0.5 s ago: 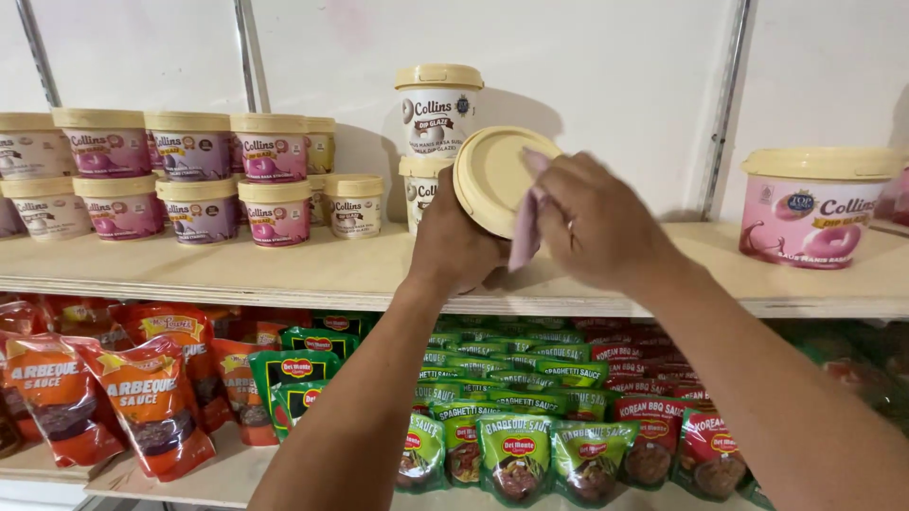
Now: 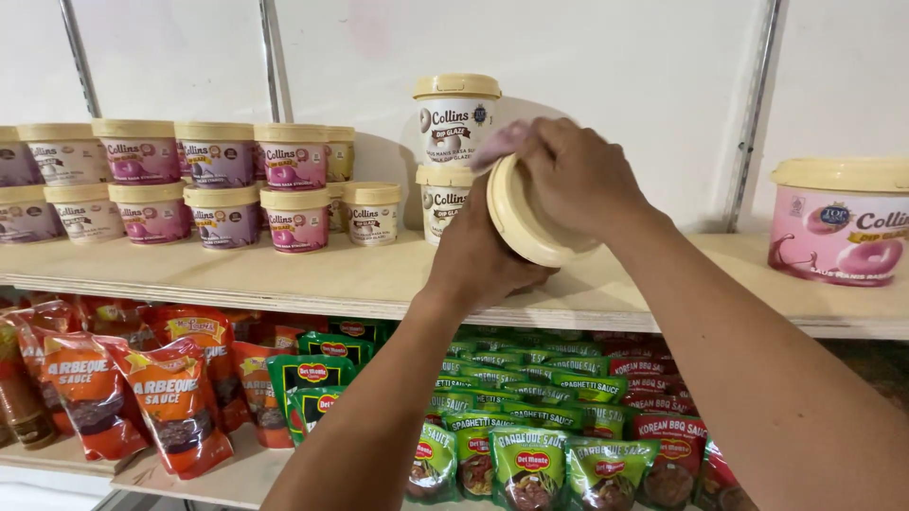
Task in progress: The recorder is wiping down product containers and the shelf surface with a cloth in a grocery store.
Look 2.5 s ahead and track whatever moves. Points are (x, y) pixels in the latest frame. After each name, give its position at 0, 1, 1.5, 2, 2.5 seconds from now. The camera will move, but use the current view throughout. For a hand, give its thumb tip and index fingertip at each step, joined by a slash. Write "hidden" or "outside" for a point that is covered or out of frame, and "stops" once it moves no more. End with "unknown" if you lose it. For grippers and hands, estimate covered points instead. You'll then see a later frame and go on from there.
purple Collins glaze tub with cream lid: (528, 220) (504, 220) (497, 217) (517, 219) (528, 234)
light pink cloth: (501, 143) (538, 152) (514, 189) hidden hidden
left hand: (553, 267)/(507, 170) (533, 239)/(472, 194) (509, 224)/(453, 201) (538, 252)/(496, 196) (542, 251)/(498, 191)
right hand: (499, 150)/(479, 166) (563, 161)/(574, 131) (520, 212)/(535, 169) (603, 134)/(534, 187) (605, 153)/(530, 197)

